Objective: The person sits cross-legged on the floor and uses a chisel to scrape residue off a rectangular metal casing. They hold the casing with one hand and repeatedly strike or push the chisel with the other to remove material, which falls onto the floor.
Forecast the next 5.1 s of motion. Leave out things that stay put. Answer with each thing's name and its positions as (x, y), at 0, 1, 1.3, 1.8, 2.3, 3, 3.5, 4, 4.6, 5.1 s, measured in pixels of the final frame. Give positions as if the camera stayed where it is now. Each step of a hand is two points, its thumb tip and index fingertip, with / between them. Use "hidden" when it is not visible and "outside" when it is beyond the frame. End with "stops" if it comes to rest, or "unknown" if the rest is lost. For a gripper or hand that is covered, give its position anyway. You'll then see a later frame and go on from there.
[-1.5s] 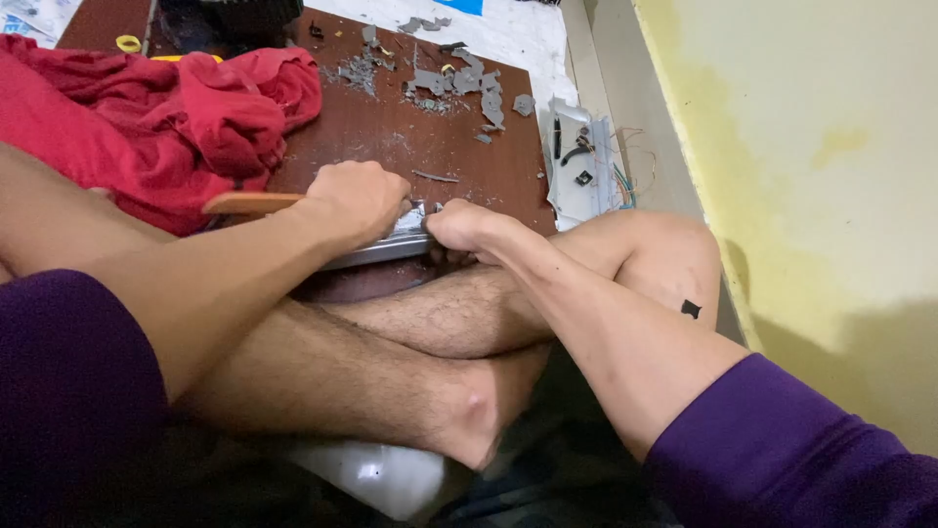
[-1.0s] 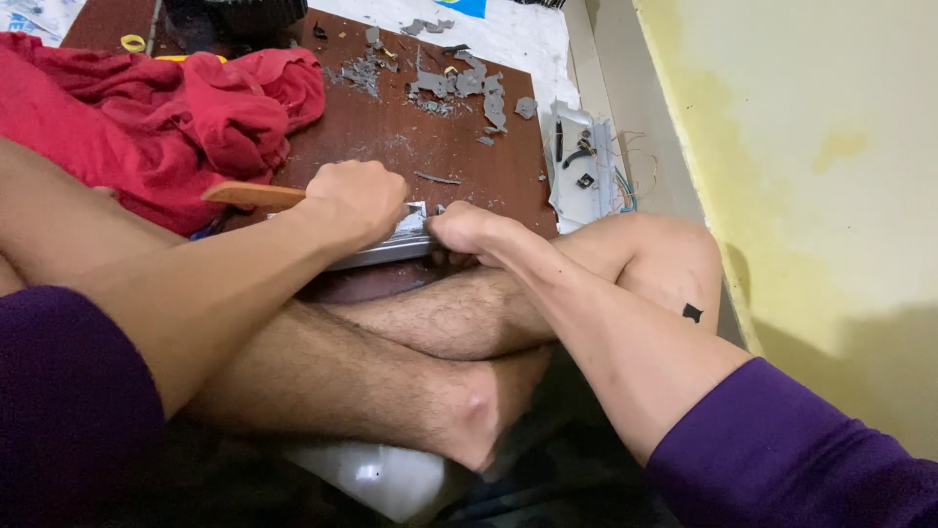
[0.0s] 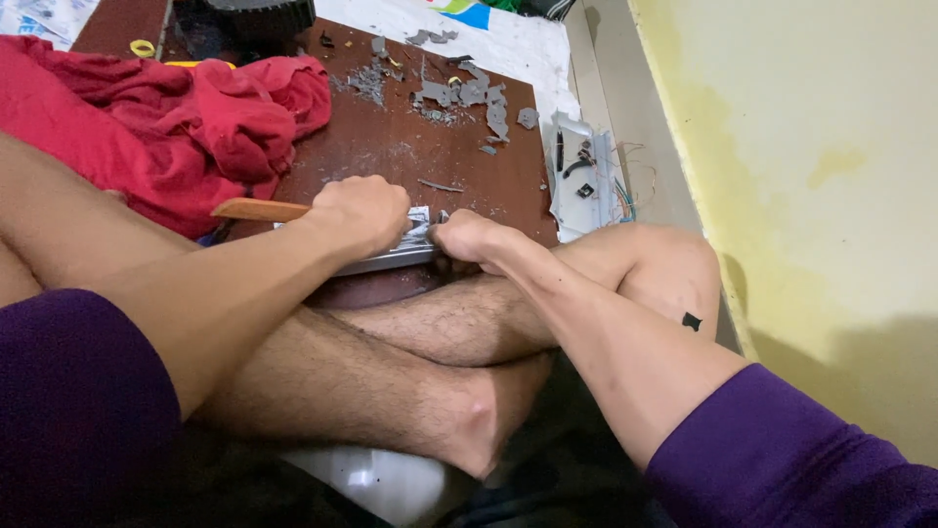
rectangular metal casing: (387, 252) (386, 251) (389, 254) (384, 237) (414, 255) (424, 208) stops
wooden-handled chisel: (299, 213) (293, 221) (296, 215) (270, 217) (286, 213) (257, 193) (253, 192) (247, 213) (246, 208) (261, 187)
left hand: (392, 223)/(381, 227) (393, 223)/(380, 226) (398, 227)/(384, 227) (383, 172)/(370, 180) (384, 191)/(376, 190) (344, 187)/(341, 198) (331, 194)/(328, 206) (327, 201)/(327, 214) (327, 201)/(321, 214) (331, 192)/(331, 201)
right hand: (429, 243)/(439, 255) (431, 239)/(435, 258) (433, 239)/(437, 260) (446, 221)/(454, 237) (438, 254)/(462, 259) (463, 211)/(452, 195) (461, 215)/(453, 198) stops

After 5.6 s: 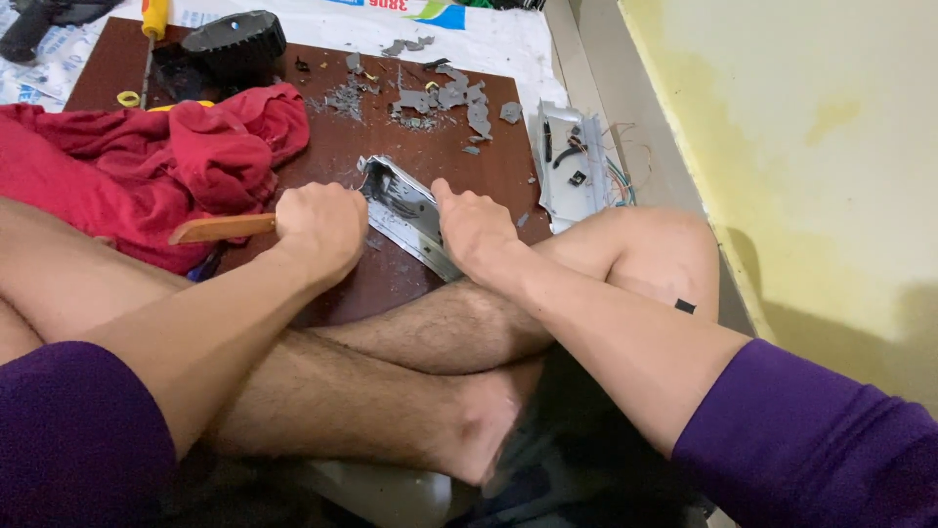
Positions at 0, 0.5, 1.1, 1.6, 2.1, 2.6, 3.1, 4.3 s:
wooden-handled chisel: (267, 224) (262, 227) (351, 190) (338, 231) (326, 270) (344, 282) (346, 280) hidden
left hand: (333, 217)/(337, 226) (329, 209)/(331, 224) (356, 216)/(359, 234) (359, 205)/(344, 215) (355, 220)/(360, 219) (360, 222)/(375, 233) (363, 219)/(379, 231) (348, 202)/(347, 211)

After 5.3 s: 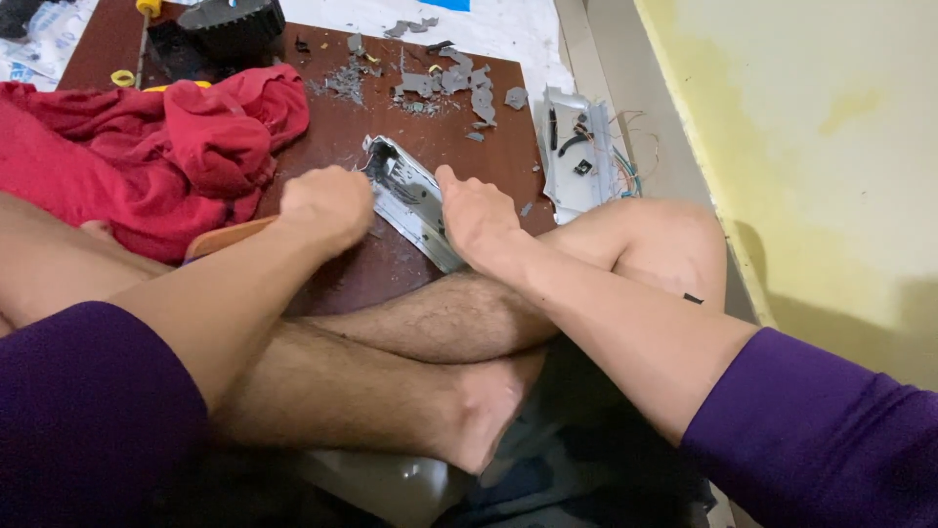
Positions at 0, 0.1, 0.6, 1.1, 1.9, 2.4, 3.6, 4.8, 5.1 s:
rectangular metal casing: (418, 202) (418, 201) (420, 195) (425, 194) (422, 189) (415, 227) (408, 223) (424, 203) (422, 205)
wooden-handled chisel: (268, 224) (277, 228) (227, 217) (250, 229) (249, 232) (269, 236) (244, 240) (230, 221) (241, 207)
left hand: (347, 197)/(343, 209) (358, 205)/(359, 218) (325, 205)/(323, 213) (362, 206)/(365, 211) (355, 193)/(352, 200) (352, 228)/(347, 233) (362, 218)/(350, 223) (333, 193)/(334, 194) (321, 207)/(323, 212)
right hand: (462, 211)/(449, 197) (462, 211)/(450, 196) (453, 201)/(457, 180) (444, 212)/(453, 209) (435, 227)/(462, 210) (408, 249)/(472, 189) (414, 252)/(457, 186) (418, 238)/(481, 188) (432, 242)/(457, 165)

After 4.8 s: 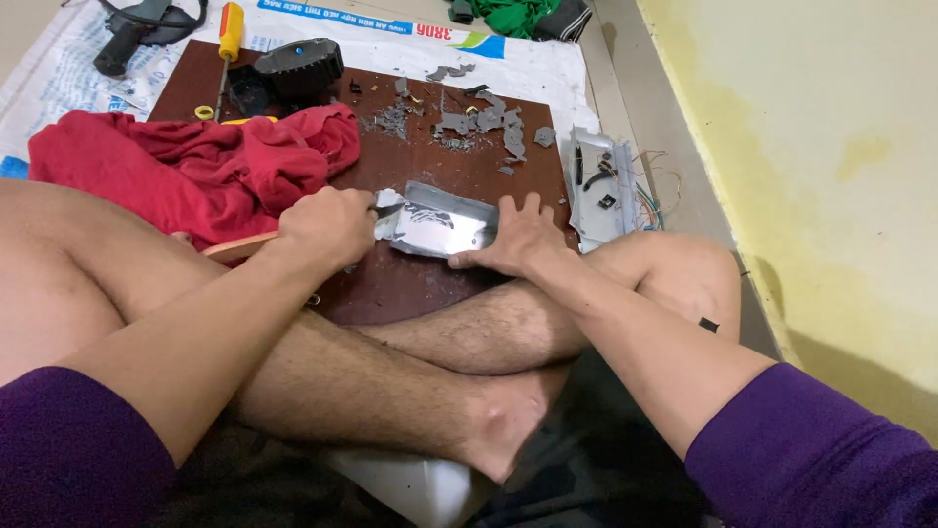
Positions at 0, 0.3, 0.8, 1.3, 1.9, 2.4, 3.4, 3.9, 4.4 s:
wooden-handled chisel: (274, 238) (283, 226) (283, 230) (277, 206) (308, 178) (320, 170) (316, 164) (310, 164) (306, 163)
left hand: (368, 215)/(368, 216) (356, 227)/(356, 232) (346, 229)/(350, 236) (362, 239)/(351, 238) (369, 233)/(362, 236) (374, 222)/(371, 230) (365, 221)/(361, 229) (362, 220)/(354, 228) (367, 209)/(360, 218)
right hand: (445, 259)/(504, 214) (458, 263)/(482, 191) (448, 262)/(475, 189) (416, 269)/(442, 191) (417, 292)/(434, 203) stops

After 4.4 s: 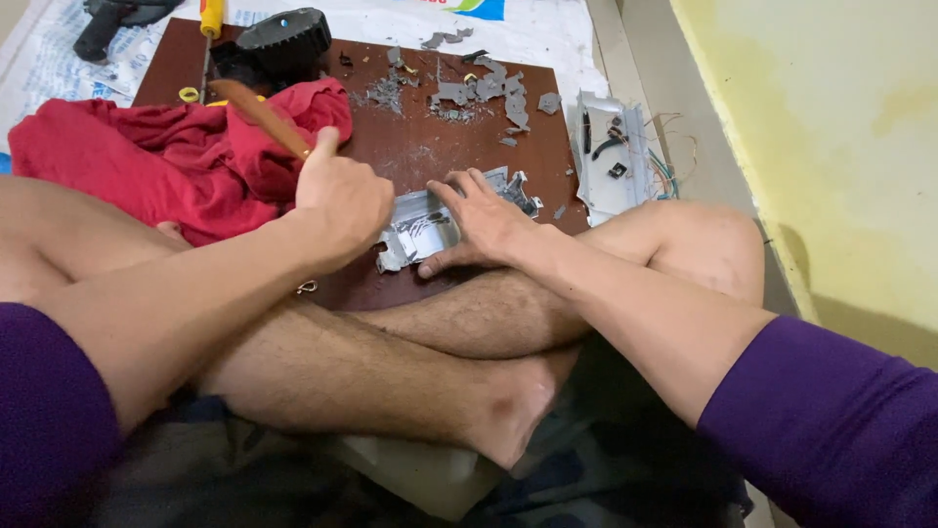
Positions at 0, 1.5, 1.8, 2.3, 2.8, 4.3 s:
rectangular metal casing: (447, 221) (448, 219) (457, 211) (475, 169) (421, 205) (405, 239)
wooden-handled chisel: (300, 150) (295, 145) (264, 147) (268, 221) (293, 229) (319, 212)
left hand: (365, 196)/(359, 206) (367, 202)/(356, 205) (362, 190)/(341, 190) (366, 169)/(364, 175) (399, 195)/(398, 203) (404, 215)/(387, 217)
right hand: (418, 278)/(431, 185) (422, 275)/(433, 183) (415, 250)/(456, 175) (496, 167)/(504, 158) (484, 196)/(497, 219) (451, 243)/(458, 226)

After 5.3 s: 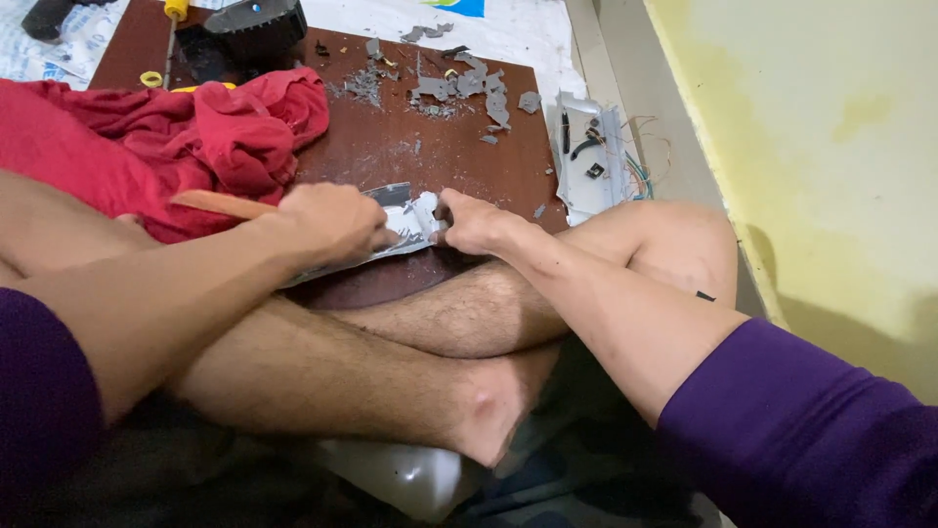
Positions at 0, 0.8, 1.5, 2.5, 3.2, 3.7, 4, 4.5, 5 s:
wooden-handled chisel: (270, 214) (267, 230) (269, 233) (280, 217) (283, 212) (276, 214) (279, 220) (279, 224) (280, 230)
left hand: (386, 241)/(364, 242) (377, 233)/(360, 241) (387, 240)/(366, 242) (376, 225)/(359, 228) (378, 227)/(358, 224) (382, 232)/(360, 230) (384, 230)/(360, 226) (385, 235)/(359, 229) (384, 223)/(357, 223)

